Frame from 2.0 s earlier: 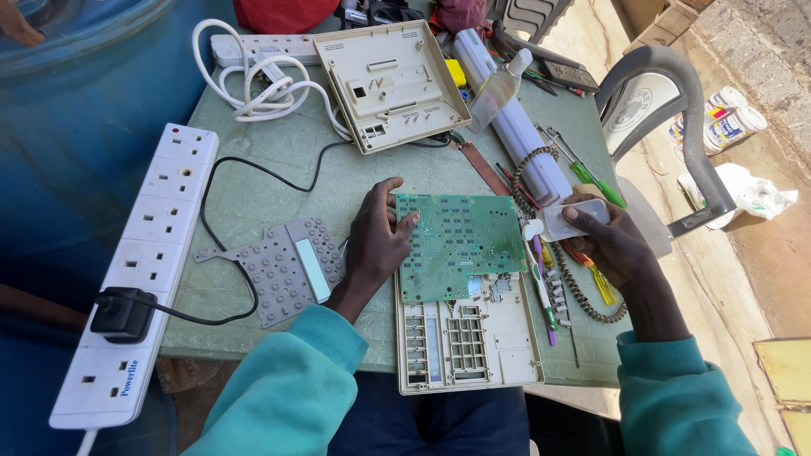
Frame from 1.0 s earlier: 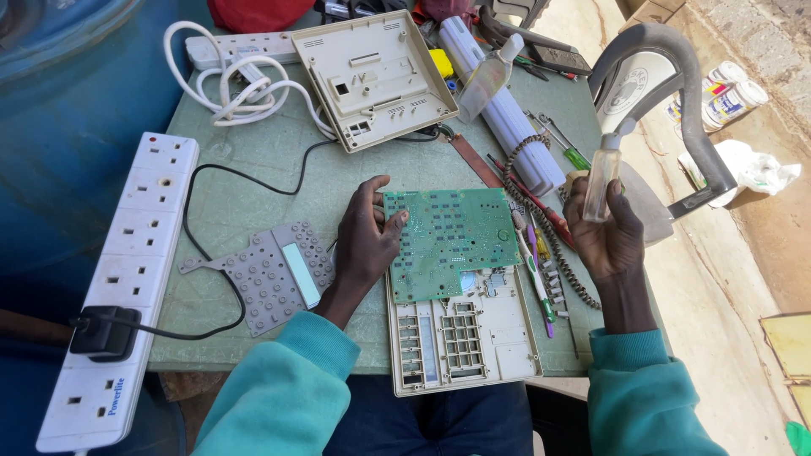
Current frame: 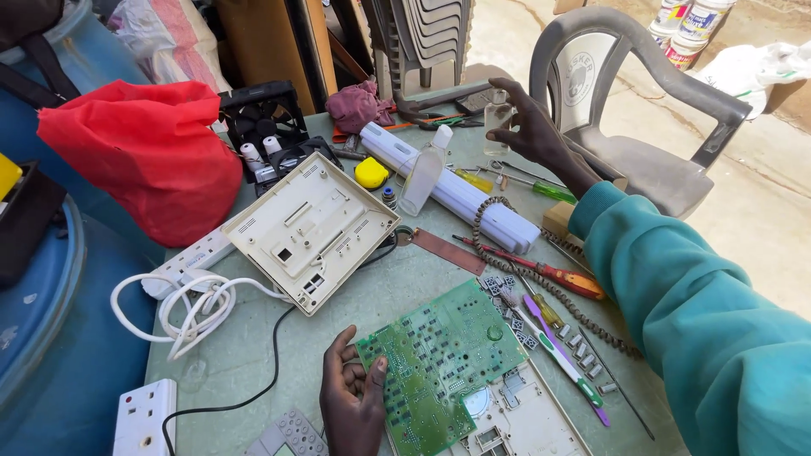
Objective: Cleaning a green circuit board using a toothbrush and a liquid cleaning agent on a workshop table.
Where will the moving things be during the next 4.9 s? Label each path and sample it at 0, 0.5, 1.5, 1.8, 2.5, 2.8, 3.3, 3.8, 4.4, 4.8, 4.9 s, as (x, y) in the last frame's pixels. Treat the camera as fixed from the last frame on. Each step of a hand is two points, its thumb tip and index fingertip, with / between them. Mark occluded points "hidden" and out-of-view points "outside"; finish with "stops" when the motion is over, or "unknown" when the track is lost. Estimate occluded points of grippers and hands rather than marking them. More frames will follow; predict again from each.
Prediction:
small clear bottle of cleaning liquid: (497, 124) (482, 125) (479, 124) (477, 123) (472, 143) stops
white and green toothbrush: (558, 356) (558, 356) (558, 356) (558, 356) (558, 356) (540, 340) (583, 309) (539, 372) (530, 361) (522, 361) (533, 366)
left hand: (380, 359)/(352, 329) (381, 361)/(347, 331) (380, 357)/(349, 329) (379, 357)/(349, 327) (378, 363)/(351, 332) (376, 363)/(349, 332) (375, 361)/(349, 331) (364, 359)/(339, 331) (367, 351)/(370, 332) stops
right hand: (484, 134)/(491, 84) (468, 133)/(486, 101) (466, 129)/(484, 103) (468, 139)/(481, 99) (552, 365)/(552, 333) (550, 368)/(552, 338) (620, 345)/(606, 337) (562, 390)/(555, 367) (555, 381)/(553, 365) (545, 382)/(550, 363) (555, 386)/(556, 364)

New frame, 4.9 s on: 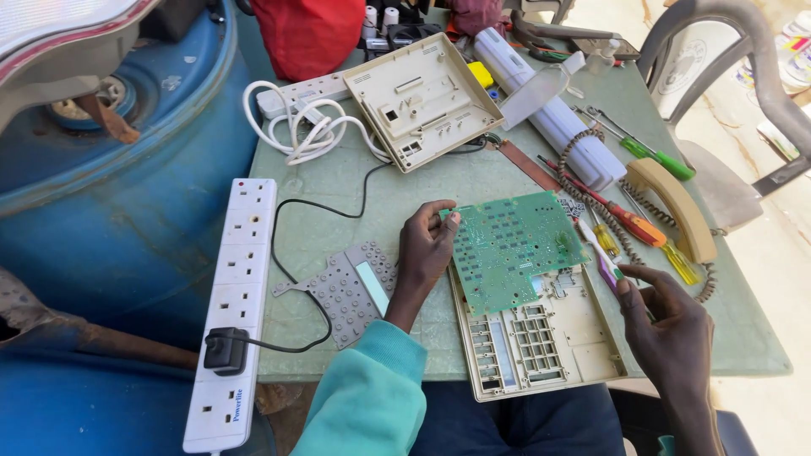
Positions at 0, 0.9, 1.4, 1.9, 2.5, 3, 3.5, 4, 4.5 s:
white and green toothbrush: (607, 262) (605, 268) (626, 256) (615, 259) (592, 240) (575, 242) (567, 232) (578, 224) (574, 251)
right hand: (620, 283)/(623, 270) (601, 287)/(603, 279) (619, 279)/(620, 271) (613, 281)/(615, 274) (585, 262)/(585, 255) (575, 262)/(575, 254) (570, 250)/(569, 240) (575, 242)/(575, 234) (574, 273)/(573, 261)

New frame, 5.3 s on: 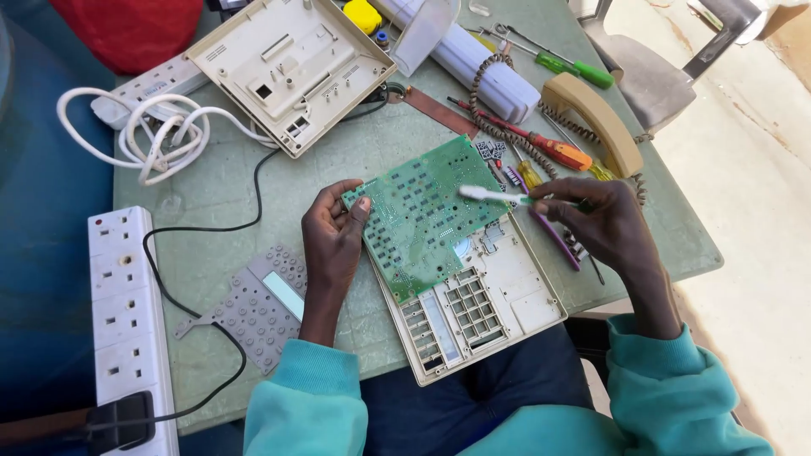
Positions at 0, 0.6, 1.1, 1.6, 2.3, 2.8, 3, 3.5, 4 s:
white and green toothbrush: (514, 199) (499, 248) (528, 211) (542, 226) (491, 225) (462, 199) (464, 203) (528, 215) (527, 214)
left hand: (365, 197)/(360, 180) (363, 196)/(359, 180) (361, 197)/(357, 181) (361, 198)/(357, 181) (361, 199)/(357, 183) (361, 198)/(359, 184) (361, 198)/(358, 183) (363, 198)/(354, 182) (353, 193)/(372, 192)
right hand: (525, 203)/(522, 191) (520, 248)/(519, 233) (539, 226)/(538, 212) (551, 236)/(553, 224) (517, 230)/(512, 220) (479, 210)/(475, 198) (488, 211)/(481, 203) (544, 226)/(545, 217) (542, 228)/(542, 218)

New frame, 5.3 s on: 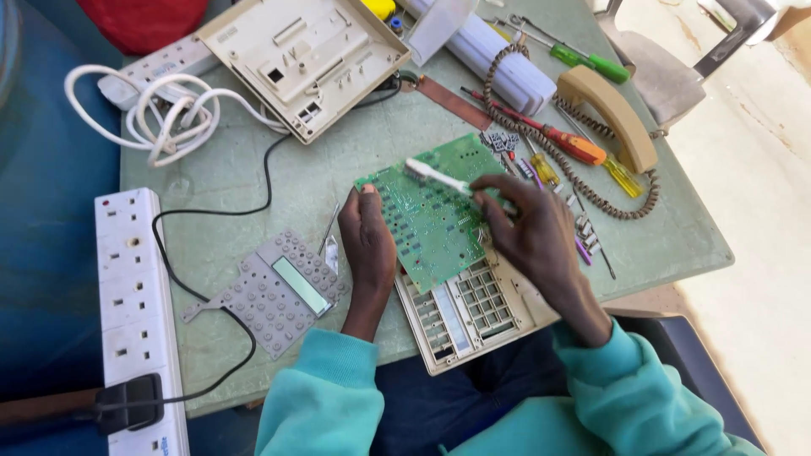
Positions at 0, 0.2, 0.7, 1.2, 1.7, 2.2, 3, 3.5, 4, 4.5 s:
white and green toothbrush: (457, 185) (445, 199) (473, 187) (488, 253) (530, 208) (510, 251) (498, 259) (521, 177) (459, 209) (504, 155)
right hand: (481, 195)/(472, 184) (479, 200)/(469, 186) (490, 203)/(480, 192) (512, 256)/(505, 243) (545, 232)/(543, 222) (539, 261)/(530, 246) (528, 267)/(519, 255) (533, 197)/(527, 184) (491, 217)/(482, 203) (518, 177)/(502, 158)

